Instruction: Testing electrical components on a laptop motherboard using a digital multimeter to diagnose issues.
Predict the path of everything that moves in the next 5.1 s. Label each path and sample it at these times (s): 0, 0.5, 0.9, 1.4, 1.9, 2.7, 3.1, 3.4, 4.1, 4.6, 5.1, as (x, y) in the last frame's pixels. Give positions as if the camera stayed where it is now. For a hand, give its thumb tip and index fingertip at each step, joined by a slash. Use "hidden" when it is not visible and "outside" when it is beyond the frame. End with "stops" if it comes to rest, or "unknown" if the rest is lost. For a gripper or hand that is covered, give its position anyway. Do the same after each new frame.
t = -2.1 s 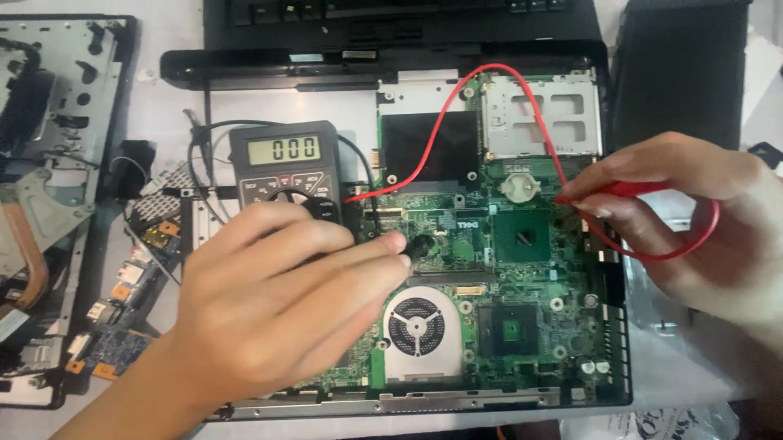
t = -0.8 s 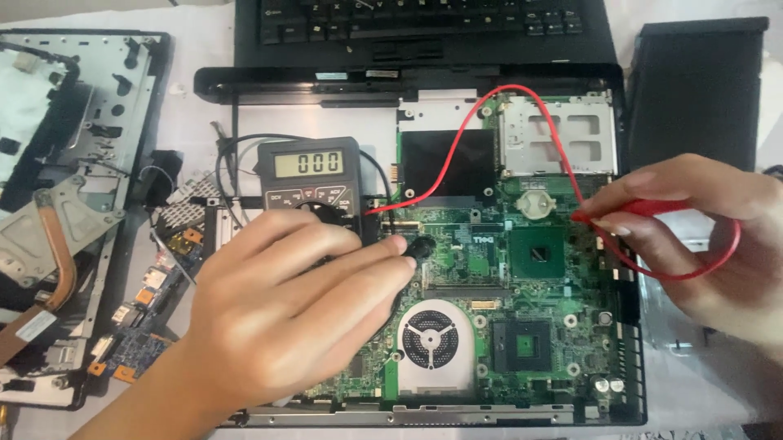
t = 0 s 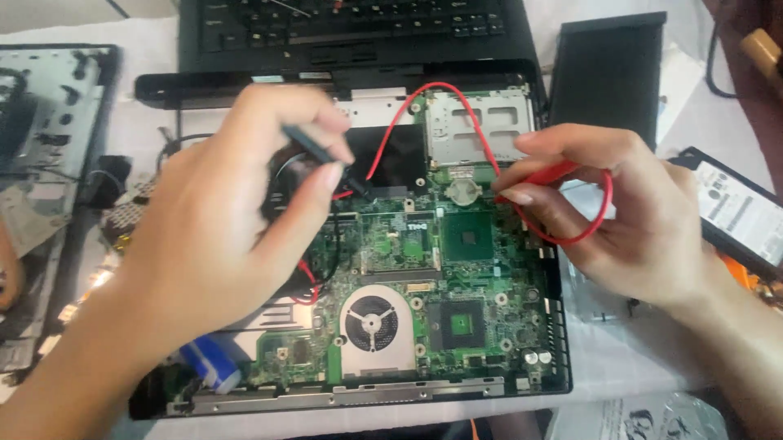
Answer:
red multimeter probe: (542, 177) (538, 219) (522, 239) (537, 210) (540, 210) (555, 203) (553, 206) (553, 206) (543, 196) (557, 194) (584, 161)
black multimeter probe: (324, 156) (391, 146) hidden hidden hidden hidden hidden hidden hidden hidden hidden
left hand: (323, 175)/(331, 125) (386, 154)/(396, 127) (392, 161)/(441, 164) (382, 167)/(452, 142) (360, 171)/(450, 138) (361, 162)/(441, 133) (360, 161)/(439, 134) (363, 161)/(439, 131) (399, 178)/(440, 130) (386, 182)/(460, 144) (407, 190)/(454, 145)
right hand: (522, 192)/(536, 146) (550, 191)/(524, 174) (516, 207)/(496, 195) (531, 167)/(517, 148) (531, 169)/(518, 149) (549, 161)/(531, 145) (548, 165)/(531, 147) (544, 165)/(529, 147) (551, 142)/(534, 134) (567, 141)/(544, 130) (604, 90)/(582, 83)

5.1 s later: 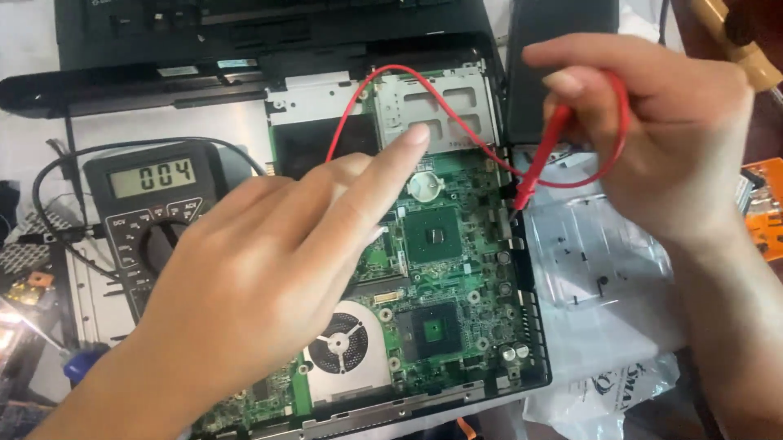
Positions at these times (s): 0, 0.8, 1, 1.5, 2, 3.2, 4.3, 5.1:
red multimeter probe: (547, 144) (556, 142) (543, 147) (545, 149) (483, 169) (450, 208) (513, 156) (531, 147)
left hand: (357, 198)/(405, 146) (360, 198)/(404, 146) (360, 199)/(403, 147) (339, 191)/(406, 145) (331, 194)/(407, 143) (345, 183)/(368, 115) (328, 171)/(370, 155) (355, 195)/(422, 162)
right hand: (564, 65)/(540, 57) (585, 54)/(553, 45) (555, 76)/(537, 60) (565, 76)/(536, 59) (505, 126)/(496, 104) (474, 216)/(455, 147) (512, 165)/(503, 142) (531, 160)/(529, 128)

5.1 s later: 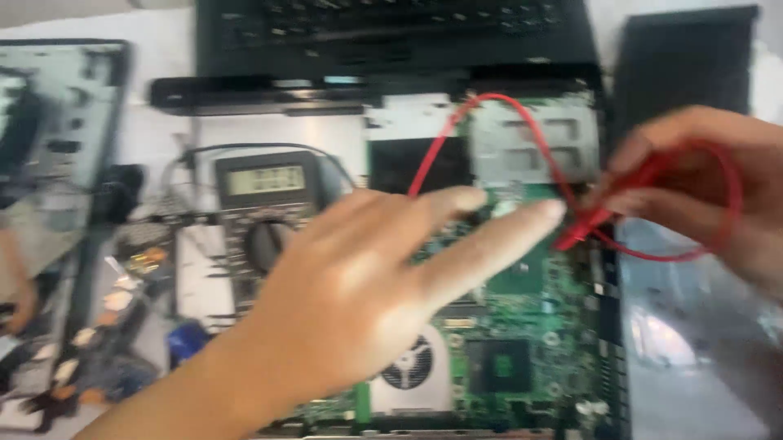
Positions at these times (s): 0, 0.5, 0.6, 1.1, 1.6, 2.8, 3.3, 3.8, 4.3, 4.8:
red multimeter probe: (618, 196) (596, 215) (603, 188) (609, 173) (604, 174) (604, 174) (607, 176) (602, 178) (604, 177) (609, 175)
left hand: (444, 229)/(527, 211) (426, 238)/(517, 200) (438, 243)/(515, 201) (447, 244)/(509, 196) (444, 241)/(509, 195) (450, 241)/(511, 194) (447, 241)/(510, 195) (450, 242)/(511, 196) (450, 243)/(509, 196) (437, 235)/(509, 195)
right hand: (616, 208)/(617, 176) (595, 224)/(589, 195) (603, 196)/(596, 170) (612, 174)/(603, 144) (605, 175)/(595, 143) (606, 177)/(595, 144) (609, 175)/(607, 153) (608, 178)/(601, 153) (608, 173)/(606, 150) (611, 178)/(608, 145)

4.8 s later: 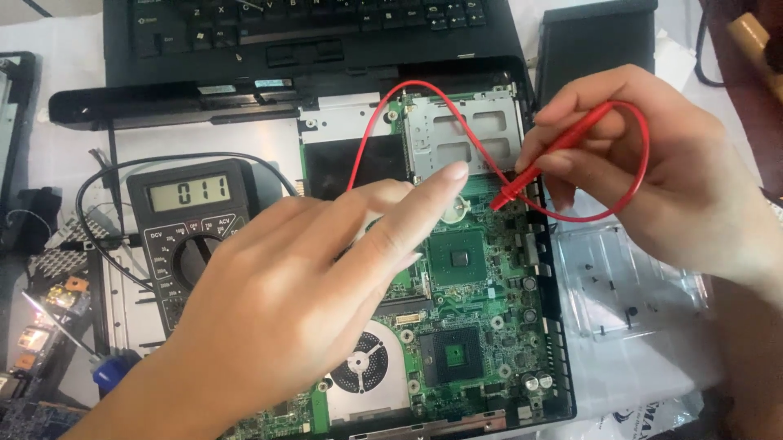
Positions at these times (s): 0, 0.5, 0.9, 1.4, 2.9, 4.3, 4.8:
red multimeter probe: (551, 154) (587, 126) (572, 138) (549, 155) (527, 164) (517, 179) (515, 180)
black multimeter probe: hidden hidden hidden (392, 175) (372, 194) (407, 254) (410, 255)
left hand: (382, 225)/(444, 179) (393, 234)/(443, 181) (360, 202)/(411, 198) (355, 169)/(398, 149) (352, 195)/(364, 175) (413, 330)/(389, 340) (414, 333)/(392, 342)
right hand: (553, 157)/(548, 124) (584, 126)/(590, 56) (568, 137)/(571, 70) (544, 151)/(544, 86) (529, 167)/(540, 136) (521, 183)/(539, 161) (519, 187)/(537, 162)

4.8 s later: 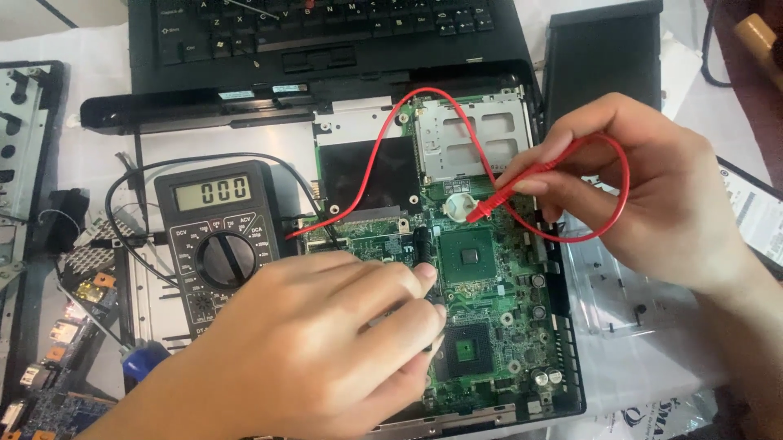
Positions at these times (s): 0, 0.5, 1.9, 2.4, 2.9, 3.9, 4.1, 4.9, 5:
black multimeter probe: (422, 251) (410, 274) (273, 252) (305, 274) (314, 284) (383, 340) (381, 348) (404, 330) (422, 335)
left hand: (427, 324)/(406, 333) (435, 345)/(394, 350) (317, 246)/(259, 282) (323, 263)/(263, 291) (339, 281)/(284, 308) (402, 334)/(356, 347) (401, 341)/(360, 353) (420, 337)/(402, 334) (434, 341)/(422, 332)
right hand: (527, 185)/(545, 161) (531, 177)/(546, 149) (532, 174)/(542, 138) (536, 177)/(546, 137) (532, 174)/(547, 134) (525, 174)/(540, 143) stops

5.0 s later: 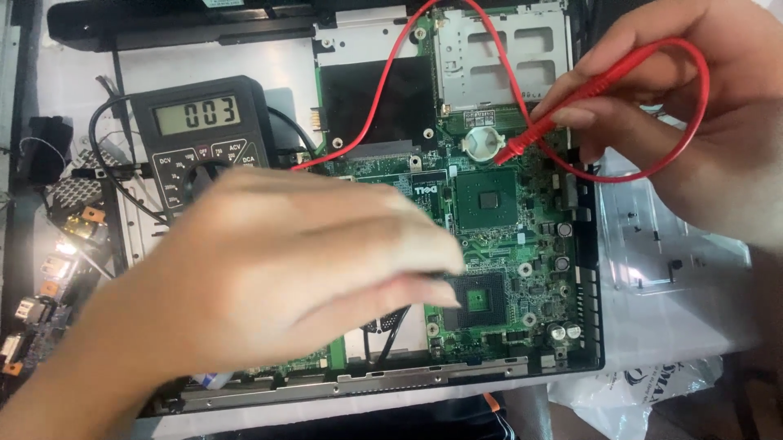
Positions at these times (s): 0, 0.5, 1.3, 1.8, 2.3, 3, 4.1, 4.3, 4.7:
red multimeter probe: (568, 109) (572, 117) (540, 155) (541, 156) (546, 155) (591, 92) (585, 96) (592, 91) (583, 93)
black multimeter probe: (434, 276) (472, 289) (460, 282) stops
left hand: (448, 284)/(434, 273) (469, 302)/(459, 281) (465, 297)/(460, 274) (467, 296)/(459, 277) (466, 297)/(457, 275) (466, 303)/(460, 280) stops
right hand: (561, 100)/(585, 65) (566, 122)/(597, 67) (544, 164)/(540, 112) (548, 164)/(540, 115) (552, 162)/(542, 110) (586, 88)/(589, 23) (576, 96)/(578, 24) (577, 91)/(582, 15) (573, 90)/(572, 20)

